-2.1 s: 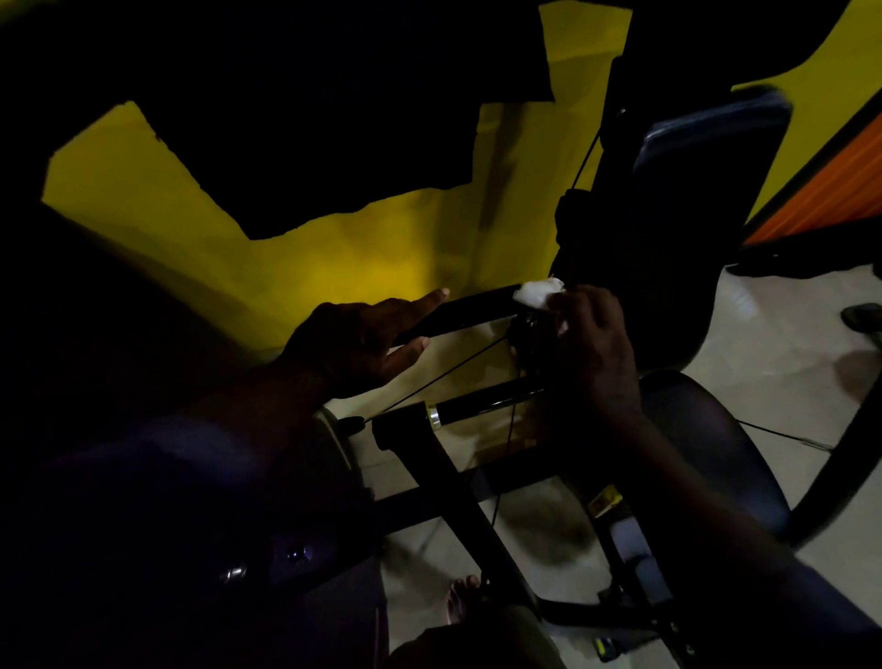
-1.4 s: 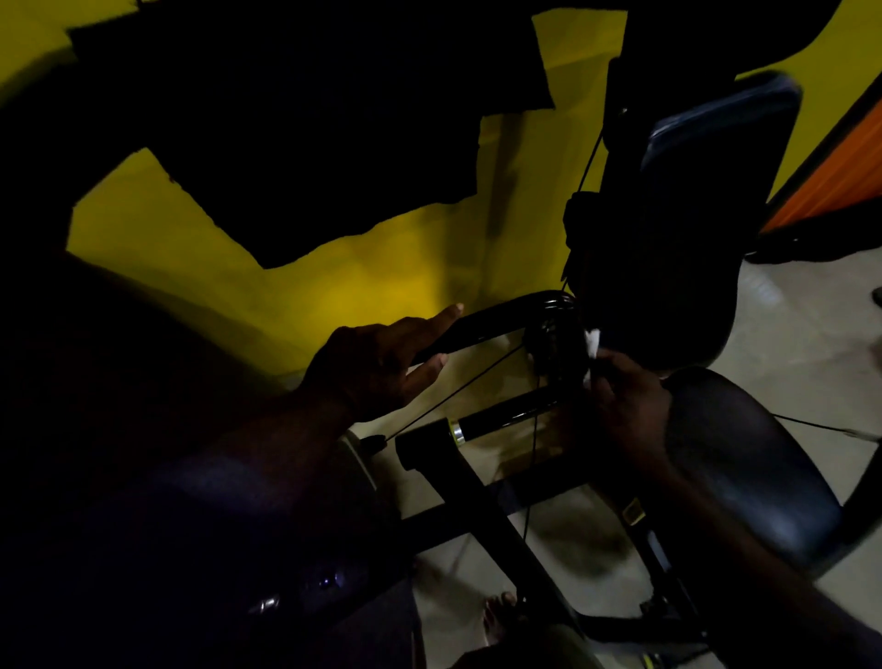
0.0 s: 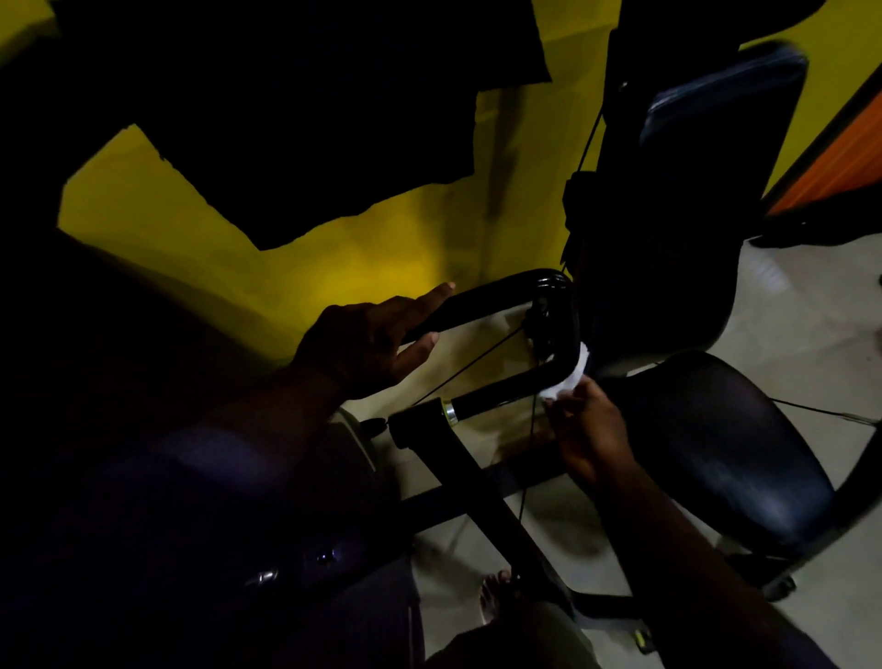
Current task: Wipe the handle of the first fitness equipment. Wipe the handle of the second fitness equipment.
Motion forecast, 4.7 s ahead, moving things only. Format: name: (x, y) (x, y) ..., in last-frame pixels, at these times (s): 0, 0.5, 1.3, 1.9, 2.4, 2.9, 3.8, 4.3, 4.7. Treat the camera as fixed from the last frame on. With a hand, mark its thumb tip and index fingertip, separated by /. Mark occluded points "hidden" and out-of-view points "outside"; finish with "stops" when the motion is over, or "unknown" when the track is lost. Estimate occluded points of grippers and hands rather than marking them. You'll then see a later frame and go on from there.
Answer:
white wipe tissue: (571, 377) (574, 342) (470, 393) (572, 385) outside hidden hidden hidden hidden
left hand: (431, 331)/(445, 273) (430, 331)/(442, 274) (432, 334)/(443, 276) (475, 361)/(435, 284) (814, 635)/(764, 542) unknown
right hand: (533, 404)/(531, 386) (561, 401)/(566, 369) (473, 431)/(466, 394) (590, 387)/(570, 372) outside unknown

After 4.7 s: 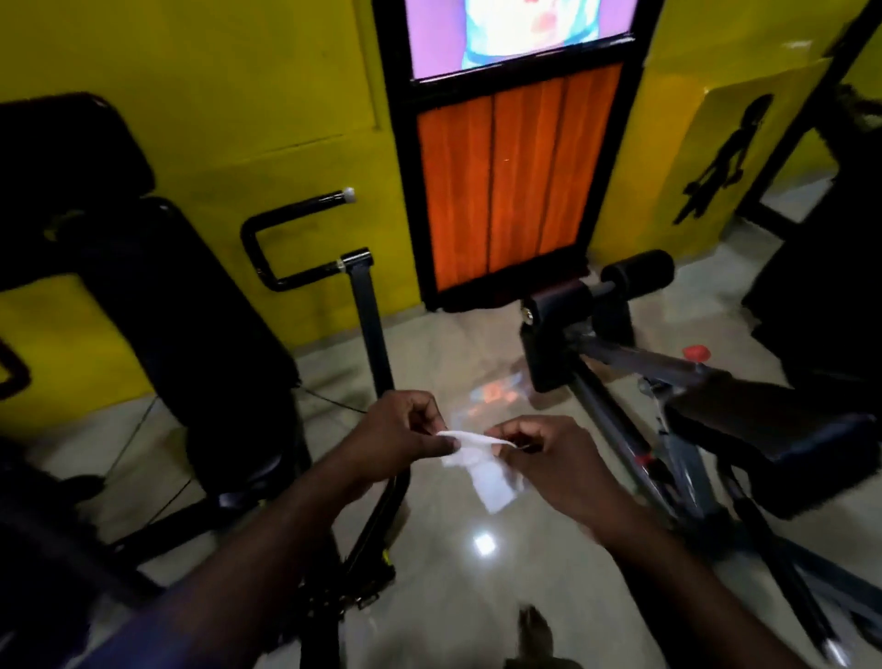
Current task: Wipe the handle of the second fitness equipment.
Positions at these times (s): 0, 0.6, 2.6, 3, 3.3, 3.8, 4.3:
white wipe tissue: (481, 463) (363, 277) (342, 198) (330, 208) (287, 212) (289, 206) (313, 213)
left hand: (457, 454)/(437, 442) (333, 292)/(326, 290) (350, 262)/(335, 263) (349, 253)/(335, 254) (345, 254)/(329, 262) (350, 259)/(331, 262) (350, 261)/(336, 262)
right hand: (499, 455)/(488, 446) (370, 267)/(380, 268) (371, 187)/(353, 195) (338, 193)/(340, 206) (289, 199)/(283, 212) (300, 193)/(296, 210) (311, 202)/(307, 212)

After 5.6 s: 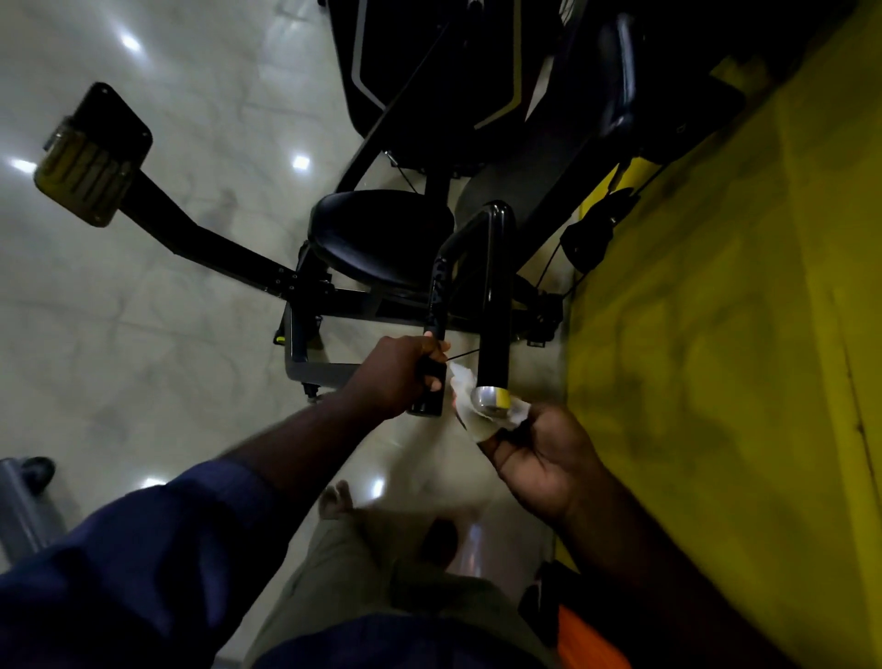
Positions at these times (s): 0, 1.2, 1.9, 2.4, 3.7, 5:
white wipe tissue: (482, 410) hidden (472, 227) (464, 229) (437, 248) (472, 200)
left hand: (428, 387)/(437, 362) (443, 332)/(438, 330) (461, 330)/(403, 304) (460, 332)/(400, 304) (459, 336)/(407, 307) (464, 339)/(414, 307)
right hand: (479, 405)/(452, 384) (510, 272)/(464, 285) (459, 232)/(455, 233) (473, 230)/(475, 226) (447, 240)/(447, 258) (490, 205)/(479, 208)

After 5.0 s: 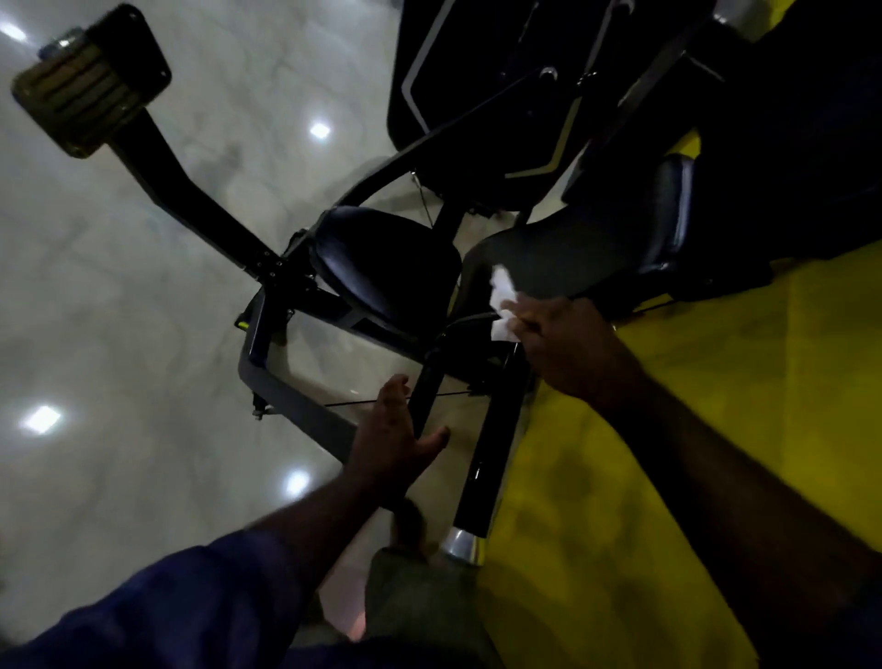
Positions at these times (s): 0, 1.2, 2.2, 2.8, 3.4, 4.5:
white wipe tissue: (503, 303) (535, 355) (443, 332) (418, 397) (432, 355) (435, 364)
left hand: (448, 432)/(405, 377) (504, 319)/(535, 320) (504, 316)/(546, 319) (501, 317)/(546, 320) (503, 320)/(549, 322) (504, 324)/(546, 326)
right hand: (520, 319)/(507, 312) (519, 376)/(551, 349) (437, 361)/(455, 355) (412, 410)/(412, 405) (414, 368)/(446, 369) (428, 363)/(421, 357)

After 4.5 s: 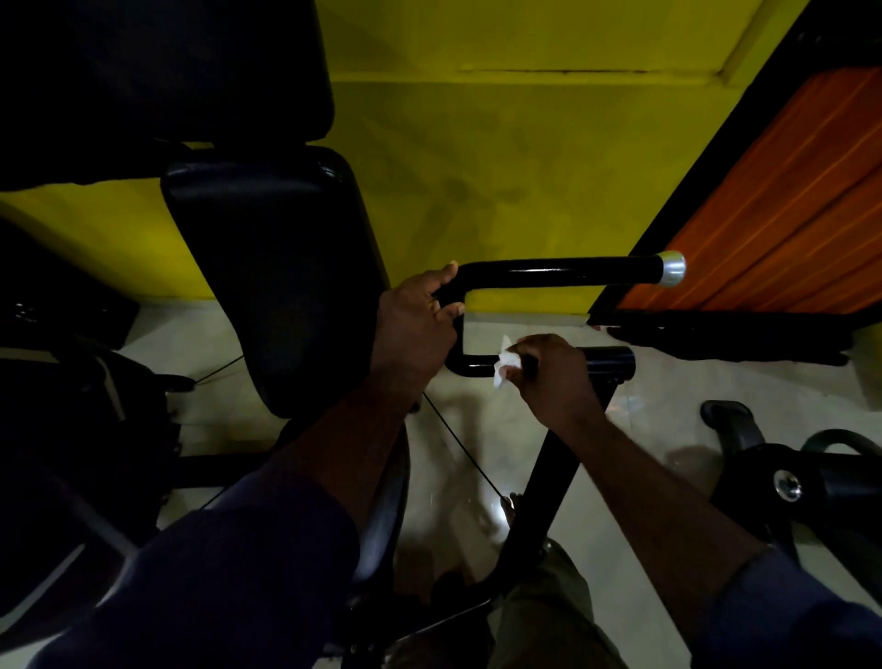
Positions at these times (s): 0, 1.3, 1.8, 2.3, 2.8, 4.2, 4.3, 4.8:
white wipe tissue: (506, 363) (470, 327) (470, 352) hidden hidden (534, 366) (520, 364) (462, 359)
left hand: (457, 305)/(448, 265) (455, 306)/(446, 269) (457, 306)/(456, 276) (458, 308)/(457, 275) (459, 308)/(459, 277) (456, 310)/(451, 279) (457, 311)/(452, 278) (432, 326)/(434, 289)
right hand: (505, 371)/(506, 378) (476, 337)/(465, 329) (502, 374)/(474, 358) (448, 387)/(433, 381) (573, 385)/(546, 363) (542, 355)/(530, 361) (579, 369)/(558, 366) (470, 342)/(460, 343)

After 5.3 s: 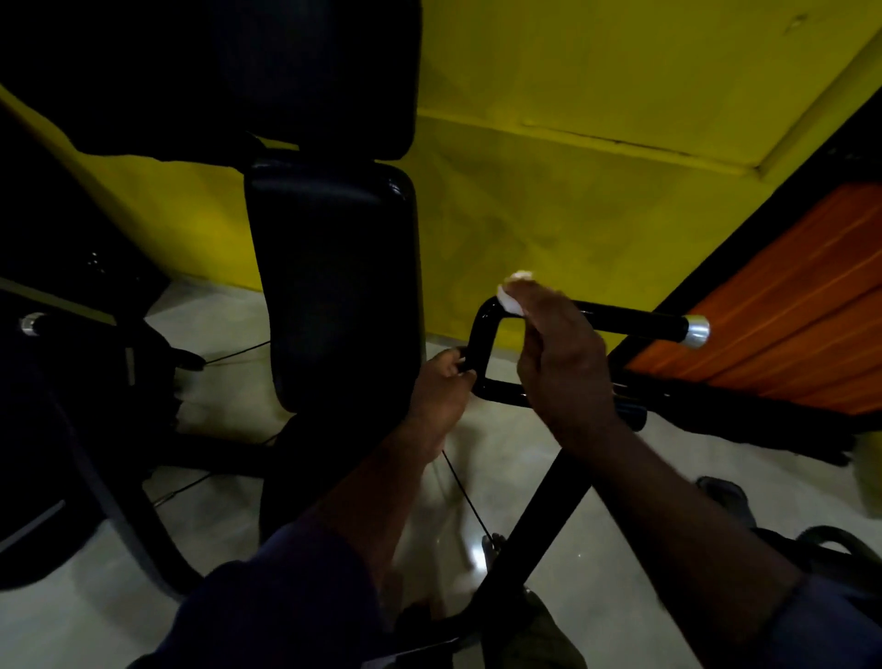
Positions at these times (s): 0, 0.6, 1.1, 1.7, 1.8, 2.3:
white wipe tissue: (513, 294) (559, 277) (734, 314) (688, 310) (690, 316) (682, 320)
left hand: (473, 373)/(472, 353) (519, 331)/(517, 284) (597, 334)/(566, 307) (657, 318)/(621, 311) (658, 317)/(623, 308) (653, 318)/(616, 312)
right hand: (539, 331)/(514, 293) (576, 351)/(548, 298) (690, 341)/(672, 308) (704, 317)/(680, 300) (711, 313)/(678, 299) (695, 329)/(687, 307)

